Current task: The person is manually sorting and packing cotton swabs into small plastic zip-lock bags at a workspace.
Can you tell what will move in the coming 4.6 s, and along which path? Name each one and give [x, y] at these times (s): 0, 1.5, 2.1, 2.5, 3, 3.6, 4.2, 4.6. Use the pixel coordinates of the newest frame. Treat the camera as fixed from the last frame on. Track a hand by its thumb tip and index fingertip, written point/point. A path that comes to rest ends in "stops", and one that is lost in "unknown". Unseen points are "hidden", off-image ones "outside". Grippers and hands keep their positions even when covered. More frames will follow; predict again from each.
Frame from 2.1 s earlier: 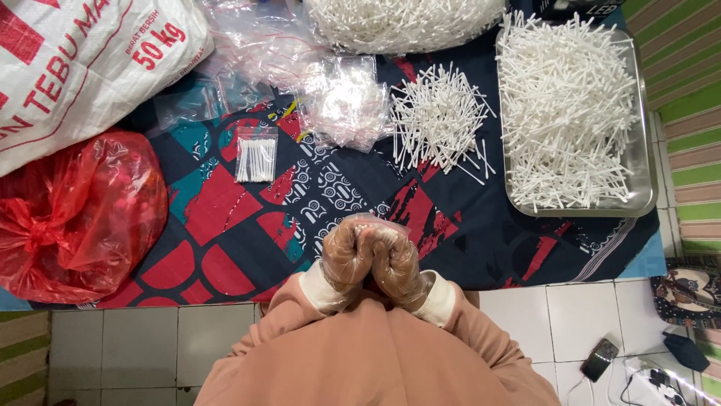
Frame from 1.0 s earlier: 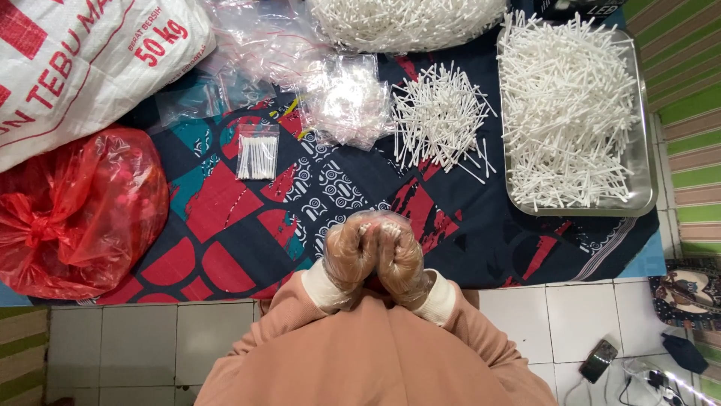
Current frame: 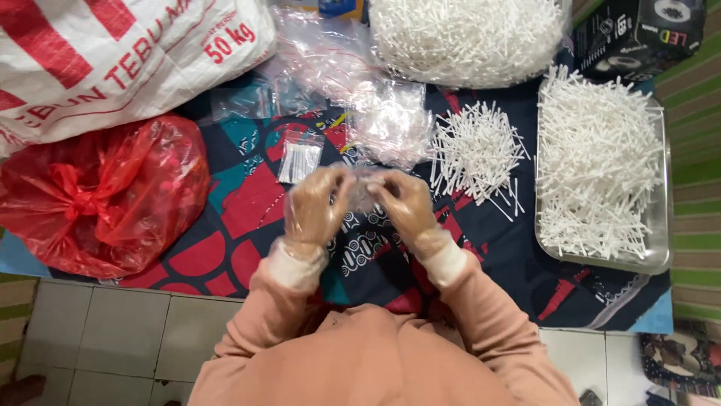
zip bag of cotton swabs: [360, 189] [274, 141] [271, 140] [277, 152] stops
zip bag of cotton swabs: [300, 158] [306, 146] [305, 148] [320, 156] stops
left hand: [353, 180]/[348, 178] [287, 160]/[272, 147] [289, 158]/[270, 144] [351, 173]/[337, 143] [472, 202]/[475, 173] [472, 203]/[477, 186] [484, 200]/[487, 198] [458, 210]/[456, 211]
right hand: [364, 188]/[370, 186] [301, 174]/[304, 144] [309, 180]/[310, 146] [405, 191]/[411, 165] [481, 204]/[502, 193] [502, 194]/[504, 195] [468, 219]/[469, 217] [483, 213]/[488, 211]

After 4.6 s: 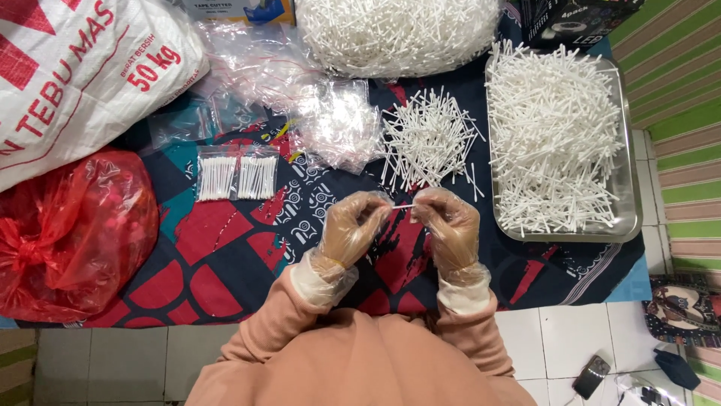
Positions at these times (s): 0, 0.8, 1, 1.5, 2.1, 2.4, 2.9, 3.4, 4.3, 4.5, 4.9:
white cotton swab: [402, 206] [386, 239] [386, 239] [386, 239] [386, 239] [386, 239] [386, 239] [386, 239] [386, 239] [386, 239] hidden
white cotton swab: hidden hidden hidden hidden [397, 198] [393, 221] [395, 220] [397, 230] [397, 230] [397, 230] hidden
white cotton swab: hidden hidden hidden hidden hidden hidden hidden hidden [399, 200] [407, 217] [392, 225]
left hand: [389, 207]/[389, 208] [389, 194]/[385, 192] [407, 165]/[404, 147] [398, 160]/[401, 153] [390, 208]/[386, 205] [394, 239]/[392, 235] [393, 236]/[389, 233] [395, 182]/[399, 170] [385, 208]/[383, 197] [381, 233]/[377, 223] [392, 214]/[382, 205]
right hand: [415, 205]/[419, 203] [402, 199]/[400, 193] [423, 176]/[424, 161] [414, 185]/[420, 170] [409, 192]/[413, 189] [389, 214]/[384, 204] [389, 205]/[395, 201] [415, 187]/[410, 180] [400, 215]/[398, 207] [406, 233]/[411, 209] [396, 224]/[395, 210]

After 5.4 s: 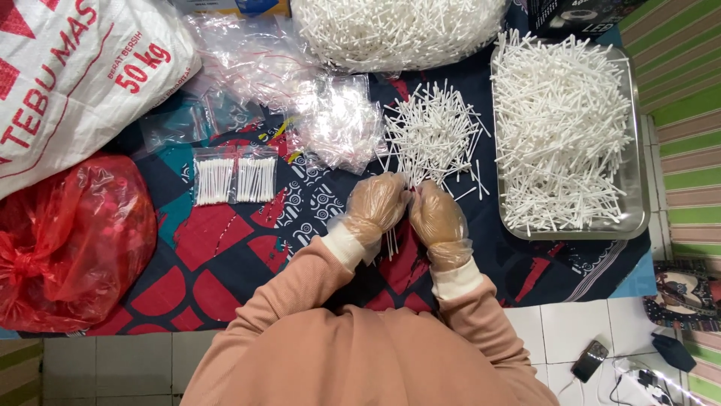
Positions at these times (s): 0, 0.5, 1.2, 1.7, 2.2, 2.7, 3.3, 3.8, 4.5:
white cotton swab: [410, 189] [386, 221] [384, 229] hidden hidden hidden hidden hidden hidden
white cotton swab: hidden hidden hidden hidden [406, 197] [398, 211] [382, 230] hidden hidden
left hand: [406, 196]/[399, 192] [387, 222]/[376, 228] [379, 234]/[365, 246] [402, 201]/[392, 200] [403, 190]/[398, 187] [385, 210]/[380, 209] [381, 240]/[369, 240] [411, 181]/[405, 172] [395, 181]/[396, 172]
right hand: [416, 197]/[418, 197] [399, 228]/[393, 223] [382, 255]/[383, 222] [403, 198]/[413, 195] [411, 205]/[408, 206] [412, 215]/[408, 213] [381, 222]/[381, 214] [412, 185]/[416, 181] [411, 209]/[408, 216]

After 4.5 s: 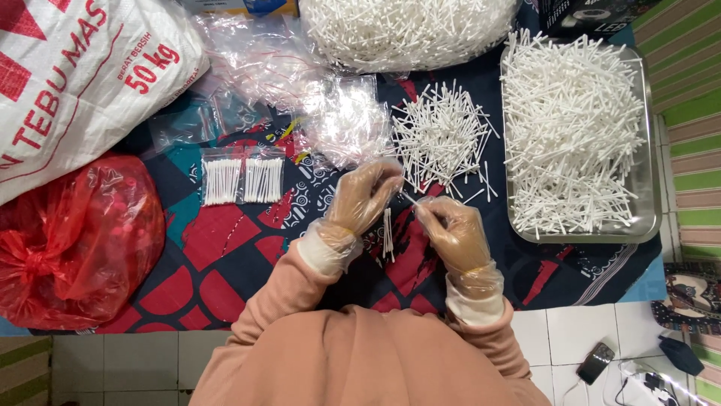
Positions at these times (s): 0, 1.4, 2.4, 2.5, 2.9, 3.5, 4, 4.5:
white cotton swab: hidden hidden hidden hidden hidden [419, 197] [400, 235] hidden
left hand: [402, 182]/[403, 173] [401, 176]/[402, 180] [402, 202]/[392, 202] [407, 187]/[400, 190] [400, 179]/[401, 184] [408, 185]/[408, 188] [392, 244]/[385, 246] [423, 163]/[415, 165]
right hand: [418, 210]/[414, 217] [418, 194]/[418, 192] [419, 199]/[417, 193] [417, 191]/[418, 185] [416, 189]/[417, 189] [433, 202]/[429, 203] [397, 214]/[394, 210] [435, 181]/[439, 173]

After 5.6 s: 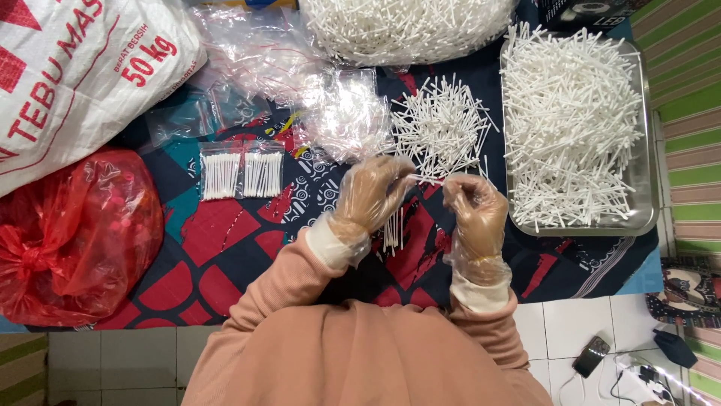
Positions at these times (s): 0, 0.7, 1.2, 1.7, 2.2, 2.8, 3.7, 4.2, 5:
white cotton swab: [428, 179] [401, 232] hidden hidden hidden hidden hidden hidden hidden
white cotton swab: hidden hidden hidden hidden hidden hidden [424, 200] [399, 230] hidden
left hand: [413, 177]/[413, 176] [378, 229]/[368, 235] [384, 216]/[376, 214] [393, 207]/[388, 210] [378, 224]/[366, 232] [393, 191]/[393, 164] [413, 198]/[407, 201] [393, 224]/[382, 235] [409, 161]/[404, 164]
right hand: [446, 181]/[449, 185] [410, 211]/[409, 207] [416, 186]/[416, 180] [394, 219]/[390, 218] [416, 194]/[413, 197] [410, 179]/[417, 179] [442, 199]/[435, 196] [393, 218]/[390, 211] [425, 185]/[426, 181]

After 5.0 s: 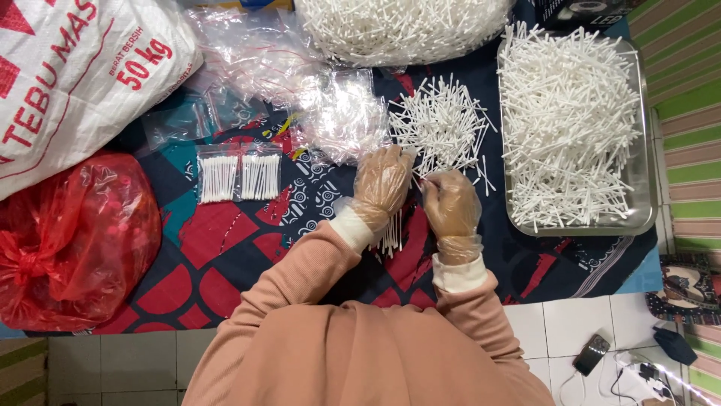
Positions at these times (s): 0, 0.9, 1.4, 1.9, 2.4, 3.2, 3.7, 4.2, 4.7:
white cotton swab: hidden hidden [422, 194] [399, 209] [404, 223] hidden hidden hidden hidden
left hand: [409, 163]/[403, 166] [380, 223]/[367, 231] [383, 214]/[376, 215] [391, 211]/[391, 205] [398, 233]/[403, 230] [386, 221]/[384, 217] [393, 179]/[391, 163] [403, 193]/[404, 177] [412, 184]/[411, 180]
right hand: [425, 186]/[426, 183] [421, 210]/[424, 205] [430, 206]/[429, 207] [418, 222]/[416, 225] [405, 216]/[408, 215] [410, 238]/[406, 241] [404, 182]/[410, 176] [423, 188]/[425, 187] [441, 188]/[435, 188]

